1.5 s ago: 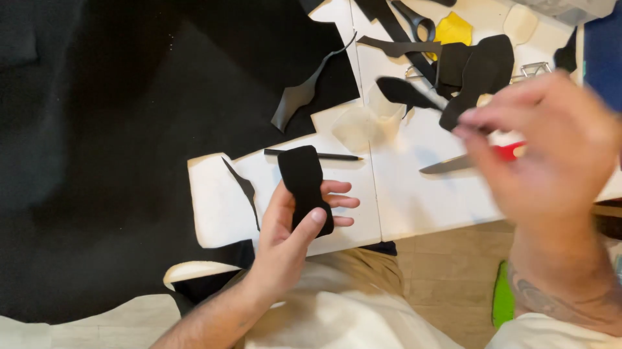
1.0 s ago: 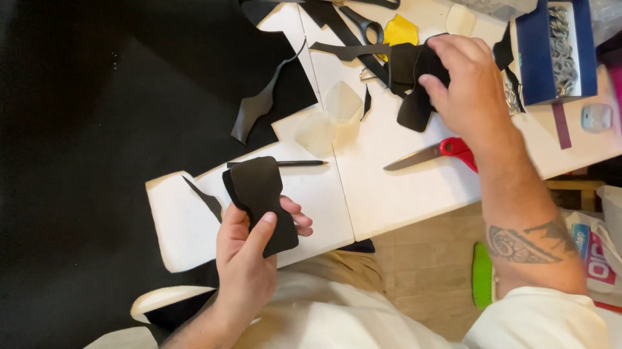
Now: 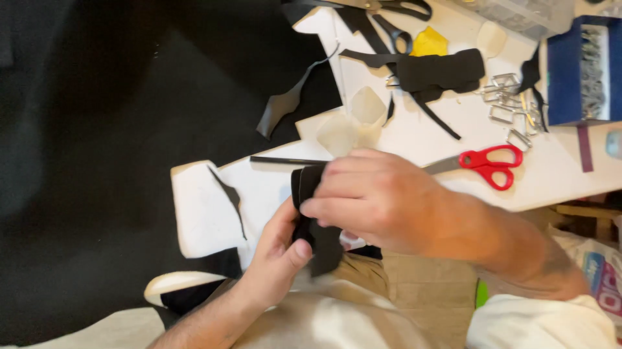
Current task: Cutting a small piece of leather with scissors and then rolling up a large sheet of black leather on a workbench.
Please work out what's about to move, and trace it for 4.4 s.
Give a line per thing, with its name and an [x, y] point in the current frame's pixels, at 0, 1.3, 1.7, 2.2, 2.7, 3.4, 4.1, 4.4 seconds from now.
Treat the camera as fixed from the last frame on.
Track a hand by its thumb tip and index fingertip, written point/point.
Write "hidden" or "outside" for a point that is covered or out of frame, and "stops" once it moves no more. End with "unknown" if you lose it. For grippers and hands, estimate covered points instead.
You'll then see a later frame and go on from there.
stack of cut black leather pieces: [315, 218] [293, 207] [273, 215] [271, 213] [278, 204] [290, 202] [329, 242] [521, 40]
hourglass-shaped black leather piece: hidden [446, 52] [422, 76] [416, 149] [287, 207] hidden hidden hidden
hourglass-shaped black leather piece: hidden hidden hidden [433, 79] [438, 74] [350, 212] hidden hidden
left hand: [311, 241]/[324, 203] [302, 231]/[312, 192] [290, 236]/[305, 221] [293, 228]/[301, 193] [300, 215]/[298, 177] [297, 227]/[309, 183] [336, 262]/[347, 251] [324, 263]/[338, 246]
right hand: [331, 229]/[311, 207] [316, 190]/[320, 155] [429, 90]/[421, 51] [417, 163]/[418, 144] [435, 83]/[436, 52] [351, 203]/[346, 169] [342, 229]/[337, 206] [488, 70]/[510, 36]

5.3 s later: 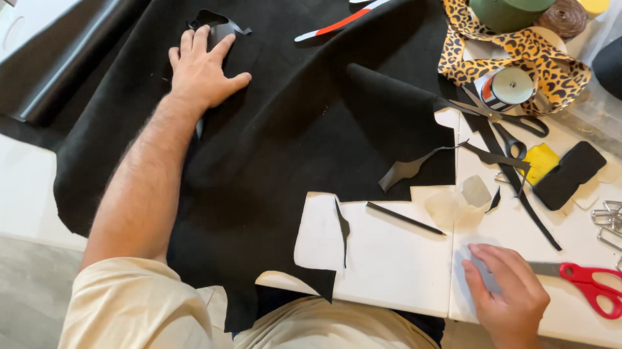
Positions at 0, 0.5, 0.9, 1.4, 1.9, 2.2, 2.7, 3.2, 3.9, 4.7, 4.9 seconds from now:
bunch of black leather scraps: [216, 44] [204, 48] [503, 318] outside outside [605, 315] [561, 312] [543, 199] outside outside outside
thin pointed leather offcut: [344, 228] [344, 228] [344, 228] [344, 228] [344, 228] [377, 230] hidden hidden hidden hidden hidden
leather offcut with long tail: [405, 170] [405, 170] [405, 170] [405, 170] [405, 170] [405, 170] [433, 168] hidden hidden hidden hidden
narrow black leather offcut strip: [491, 157] [491, 157] [491, 157] [491, 157] [491, 157] [491, 157] [491, 157] [491, 157] [527, 193] [509, 218] [510, 224]
left hand: [244, 80]/[227, 35] [192, 60]/[188, 17] [417, 289]/[446, 283] [495, 312]/[561, 263] [339, 225]/[367, 215] [371, 223]/[380, 222] [421, 197]/[442, 163] [414, 254]/[411, 256] [507, 184]/[510, 175] [512, 196]/[513, 210] [519, 196]/[512, 210]
right hand: [466, 263]/[474, 250] [468, 262]/[476, 249] [480, 284]/[393, 226] outside outside [556, 303]/[551, 282] [507, 296]/[509, 280] [513, 203]/[523, 192] outside [590, 334]/[606, 330] [588, 338]/[603, 334]

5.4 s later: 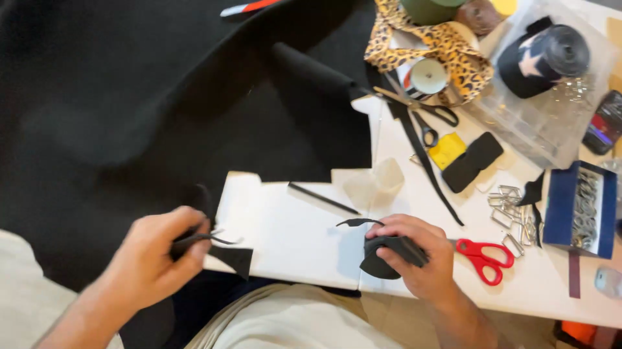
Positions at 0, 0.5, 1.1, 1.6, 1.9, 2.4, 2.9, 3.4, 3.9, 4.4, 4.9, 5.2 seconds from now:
bunch of black leather scraps: [391, 255] [293, 231] [198, 127] outside hidden hidden hidden hidden hidden hidden hidden hidden
narrow black leather offcut strip: [192, 240] [103, 223] [57, 139] outside hidden hidden hidden hidden hidden hidden hidden hidden
left hand: [204, 251]/[203, 241] [156, 237]/[144, 231] [108, 177]/[118, 143] outside unknown
right hand: [373, 255]/[378, 235] [288, 240]/[276, 223] [194, 132]/[191, 141] outside unknown

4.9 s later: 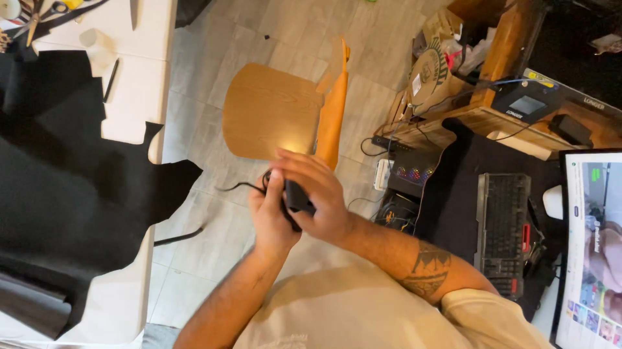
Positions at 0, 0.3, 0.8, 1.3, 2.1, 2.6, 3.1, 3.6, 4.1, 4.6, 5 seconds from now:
large black leather sheet: [68, 184] [68, 184] [68, 184] [68, 184] [68, 184] [68, 184] [68, 184] [68, 184] [68, 184] [68, 184] [155, 183]
bunch of black leather scraps: [294, 201] [319, 114] [338, 28] [304, 5] hidden hidden hidden hidden hidden hidden hidden
wooden chair: [284, 111] [284, 111] [284, 111] [284, 111] [284, 111] [284, 111] [328, 148] [319, 147] [292, 124] stops
left hand: [276, 171]/[281, 183] [298, 93]/[303, 105] [301, 12]/[312, 15] [282, 2]/[287, 2] [235, 19]/[238, 17] [266, 28]/[269, 30] [383, 117]/[390, 124] [363, 84]/[366, 81] [365, 186]/[363, 181] [329, 328]/[327, 321] outside
right hand: [280, 200]/[274, 174] [306, 100]/[306, 84] outside outside outside outside outside [388, 45]/[379, 56] [313, 179]/[304, 184] [184, 306]/[175, 304] [123, 304]/[129, 278]

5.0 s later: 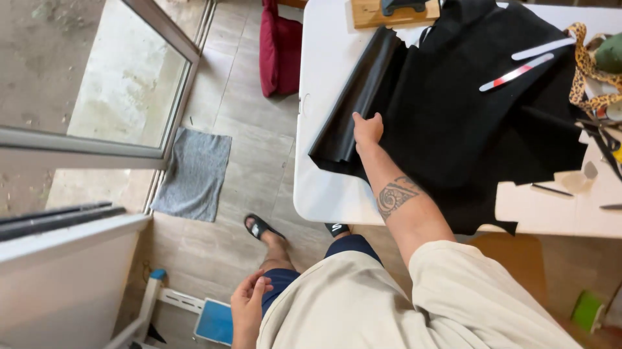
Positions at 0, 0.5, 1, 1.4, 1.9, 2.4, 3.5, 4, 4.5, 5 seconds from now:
large black leather sheet: [457, 121] [500, 184] [574, 211] [613, 268] [614, 242] [611, 237] [607, 224] [599, 212] [611, 228] outside
red and white strip: [516, 73] [516, 73] [516, 73] [516, 73] [516, 73] [516, 73] [516, 73] [516, 73] [516, 73] outside
left hand: [261, 279]/[263, 270] [264, 162]/[267, 156] [455, 182]/[490, 192] [539, 224]/[566, 250] [532, 211]/[543, 217] [532, 207]/[551, 215] [532, 209]/[541, 213] [521, 203]/[526, 203] [578, 220]/[593, 219] outside
right hand: [358, 112]/[379, 114] [403, 156]/[408, 156] [478, 197]/[476, 196] [516, 258]/[510, 254] [547, 262]/[546, 253] [528, 226]/[532, 229] [546, 239]/[564, 240] [530, 230]/[552, 232] [535, 242]/[555, 245] [527, 247]/[543, 253]

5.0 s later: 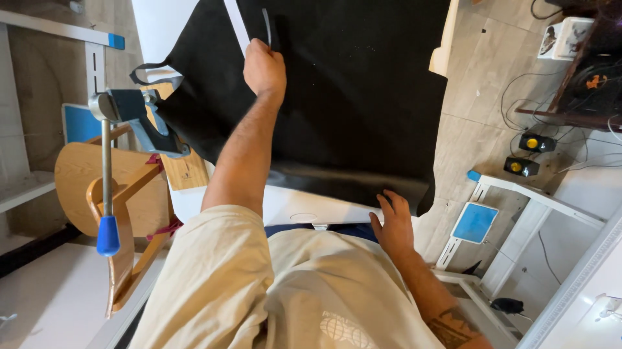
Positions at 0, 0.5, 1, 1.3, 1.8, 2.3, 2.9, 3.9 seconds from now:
large black leather sheet: [316, 97] [310, 107] [320, 121] [260, 154] [280, 194] [293, 169] [270, 174] [256, 162]
red and white strip: [267, 31] [223, 39] [337, 112] [415, 268] outside outside outside outside
white strip: [236, 23] [213, 27] [345, 98] hidden hidden hidden hidden hidden
left hand: [267, 55]/[267, 54] [225, 34]/[213, 30] [308, 106]/[302, 105] [364, 233]/[363, 235] [340, 284]/[331, 258] [310, 279]/[320, 247] [244, 258]/[263, 235] [247, 213]/[261, 192]
right hand: [372, 214]/[379, 196] [371, 216]/[377, 199] [371, 219]/[377, 199] [371, 233]/[372, 232] outside/[615, 169] outside [321, 304]/[319, 275] [306, 235]/[312, 216]

